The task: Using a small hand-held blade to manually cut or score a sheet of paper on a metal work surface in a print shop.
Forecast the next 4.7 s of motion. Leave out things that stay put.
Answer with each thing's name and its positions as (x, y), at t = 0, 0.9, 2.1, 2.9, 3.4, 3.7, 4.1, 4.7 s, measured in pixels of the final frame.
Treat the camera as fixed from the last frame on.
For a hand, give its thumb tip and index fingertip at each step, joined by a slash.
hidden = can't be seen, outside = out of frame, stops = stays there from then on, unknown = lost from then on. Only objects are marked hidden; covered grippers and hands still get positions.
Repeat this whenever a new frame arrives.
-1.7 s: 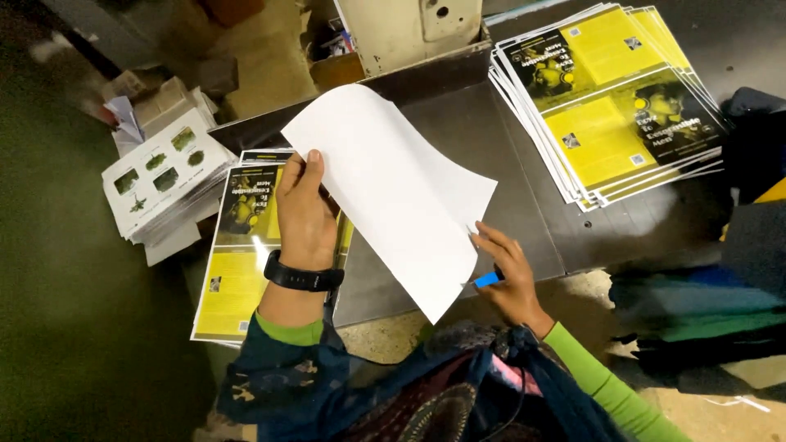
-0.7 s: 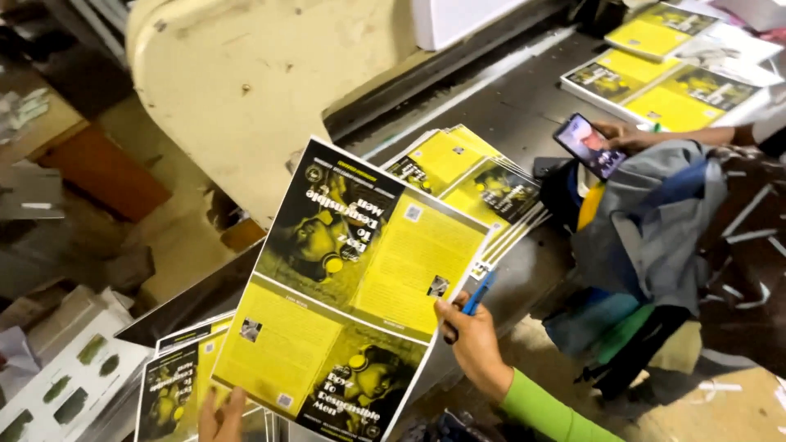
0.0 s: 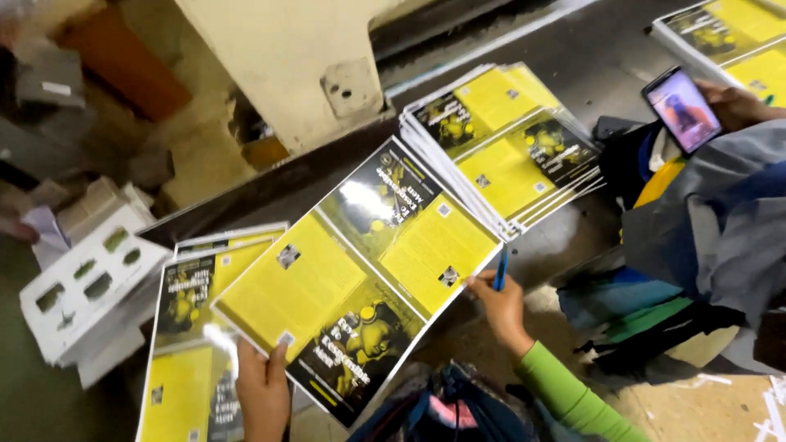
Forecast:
yellow and black printed sheet with white back: (364, 280) (350, 295) (360, 299) (394, 291) (429, 257) (432, 252) (435, 240) (419, 241)
blue utility knife: (501, 270) (476, 232) (573, 293) (549, 281) (569, 285) (574, 285) (576, 285) (567, 291)
left hand: (283, 345)/(266, 332) (269, 362)/(261, 346) (265, 346)/(248, 324) (287, 322)/(283, 309) (294, 293)/(305, 275) (301, 293)/(315, 275) (324, 297)/(319, 272) (317, 308)/(304, 272)
right hand: (470, 278)/(481, 279) (454, 247)/(454, 251) (549, 294)/(548, 277) (523, 293)/(531, 287) (538, 293)/(546, 288) (541, 296)/(549, 292) (534, 293)/(546, 288) (534, 293)/(539, 291)

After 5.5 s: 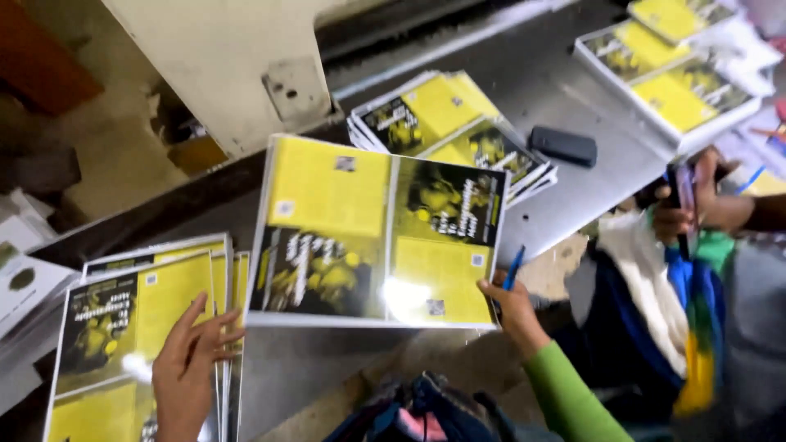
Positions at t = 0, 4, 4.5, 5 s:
yellow and black printed sheet with white back: (387, 239) (302, 288) (325, 245) (356, 216)
blue utility knife: (512, 271) (426, 276) (443, 276) (459, 282)
left hand: (217, 329)/(203, 295) (277, 333)/(283, 318) (162, 410)/(182, 384) (175, 344)/(171, 327)
right hand: (480, 283)/(480, 275) (403, 294)/(402, 284) (414, 290)/(415, 285) (422, 285)/(428, 276)

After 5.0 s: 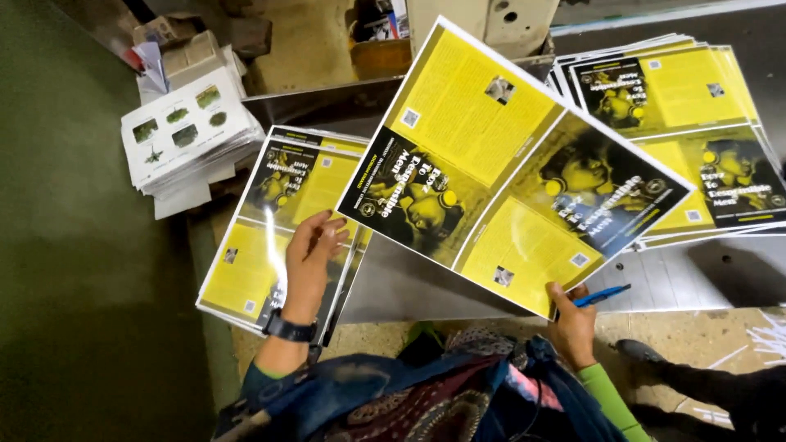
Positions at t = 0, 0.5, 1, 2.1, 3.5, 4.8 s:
yellow and black printed sheet with white back: (513, 178) (539, 184) (536, 185) (443, 179) (439, 204) (441, 204)
blue utility knife: (598, 296) (622, 303) (635, 295) (561, 301) (503, 133) (501, 133)
left hand: (329, 230)/(328, 213) (360, 229)/(359, 222) (362, 211)/(371, 195) (442, 78)/(448, 54) (484, 152)/(487, 130) (484, 152)/(486, 134)
right hand: (552, 278)/(563, 272) (570, 282)/(585, 276) (579, 278)/(592, 271) (530, 297)/(510, 308) (500, 141)/(503, 131) (500, 141)/(499, 131)

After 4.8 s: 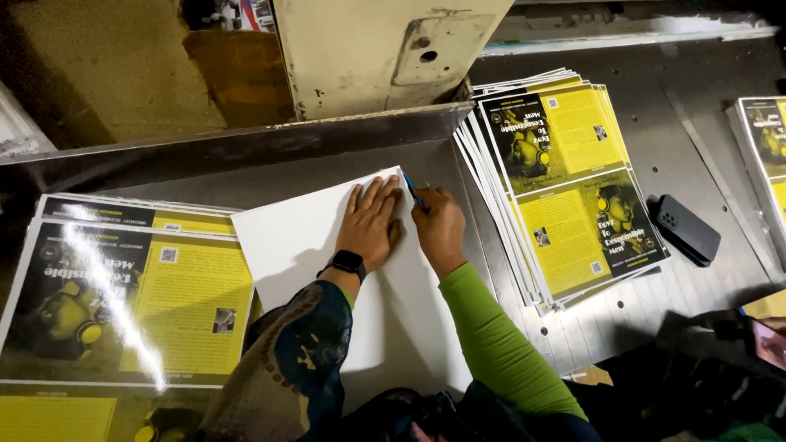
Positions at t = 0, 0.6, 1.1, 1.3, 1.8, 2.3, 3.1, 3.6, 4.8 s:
yellow and black printed sheet with white back: (352, 295) (357, 299) (357, 300) (355, 299) (354, 297) (348, 298) (347, 294) (344, 293) (388, 364)
blue utility knife: (416, 196) (423, 213) (434, 236) (439, 246) (448, 274) (461, 307) (484, 358) (502, 400) outside
left hand: (398, 223)/(397, 197) (406, 226)/(400, 193) (411, 229)/(400, 193) (412, 229)/(401, 193) (425, 256)/(400, 190) (426, 273)/(401, 187) (426, 271)/(402, 188) (425, 270)/(401, 188) outside/(440, 434)
right hand: (416, 207)/(414, 193) (432, 232)/(428, 219) (442, 254)/(436, 240) (448, 266)/(441, 252) (458, 295)/(451, 280) (469, 327)/(465, 307) (491, 379)/(484, 355) (509, 423)/(502, 398) outside/(530, 440)

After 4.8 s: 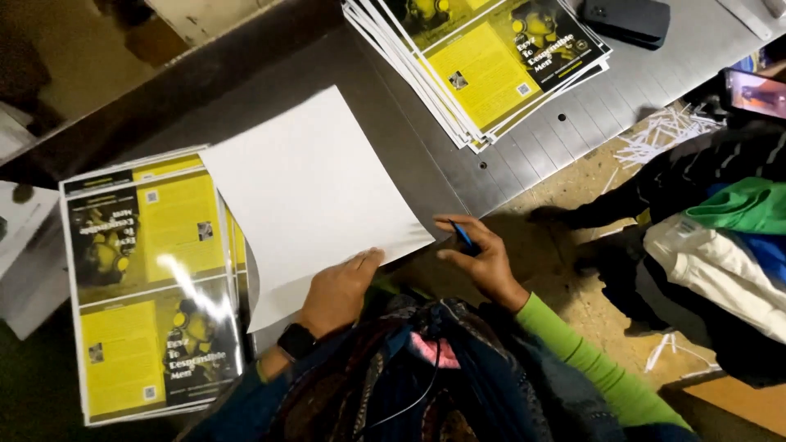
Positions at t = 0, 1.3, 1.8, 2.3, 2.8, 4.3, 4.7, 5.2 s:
yellow and black printed sheet with white back: (313, 209) (300, 283) (257, 258) (179, 270) (164, 264) (273, 241) stops
blue utility knife: (463, 236) (519, 247) (519, 214) (385, 177) (372, 166) (390, 138) (353, 135) (330, 126)
left hand: (368, 274)/(380, 256) (50, 273)/(72, 268) outside outside outside (321, 173)/(324, 131) (313, 174)/(321, 120) (320, 167)/(333, 132)
right hand: (434, 256)/(438, 227) (512, 261)/(511, 256) (481, 238)/(492, 192) (359, 204)/(366, 197) (345, 204)/(349, 188) (387, 156)/(388, 144) (355, 150)/(355, 132) (333, 135)/(326, 123)

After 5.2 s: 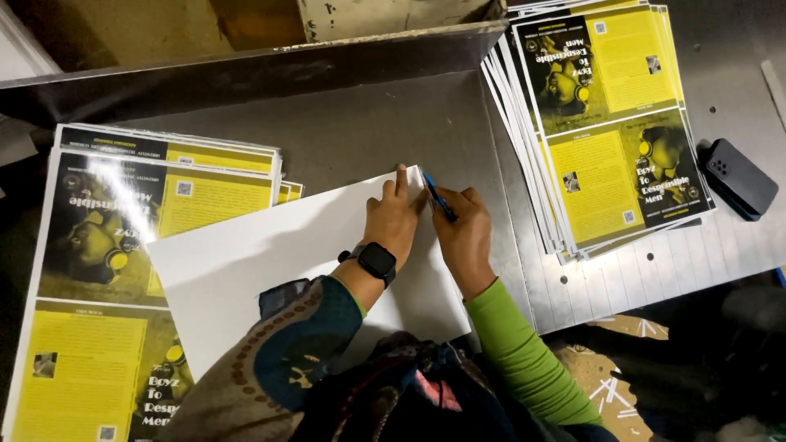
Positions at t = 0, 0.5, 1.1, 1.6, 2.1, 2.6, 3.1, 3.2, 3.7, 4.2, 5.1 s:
blue utility knife: (437, 196) (436, 195) (434, 198) (441, 221) (448, 244) (454, 262) (461, 281) (462, 281) (465, 293) (471, 314) (479, 348)
left hand: (395, 224)/(424, 191) (400, 219)/(428, 191) (401, 226)/(417, 206) (401, 228)/(416, 208) (402, 228)/(416, 207) (412, 249)/(419, 208) (433, 267)/(424, 210) (434, 267)/(423, 211) (435, 268)/(423, 211) (440, 272)/(424, 211) (442, 273)/(418, 202)
right hand: (437, 208)/(434, 191) (438, 207)/(433, 191) (438, 217)/(433, 200) (445, 237)/(440, 220) (457, 262)/(450, 246) (462, 280)/(456, 262) (467, 298)/(461, 281) (467, 298)/(462, 282) (470, 309)/(465, 292) (473, 327)/(469, 309) (484, 379)/(480, 350)

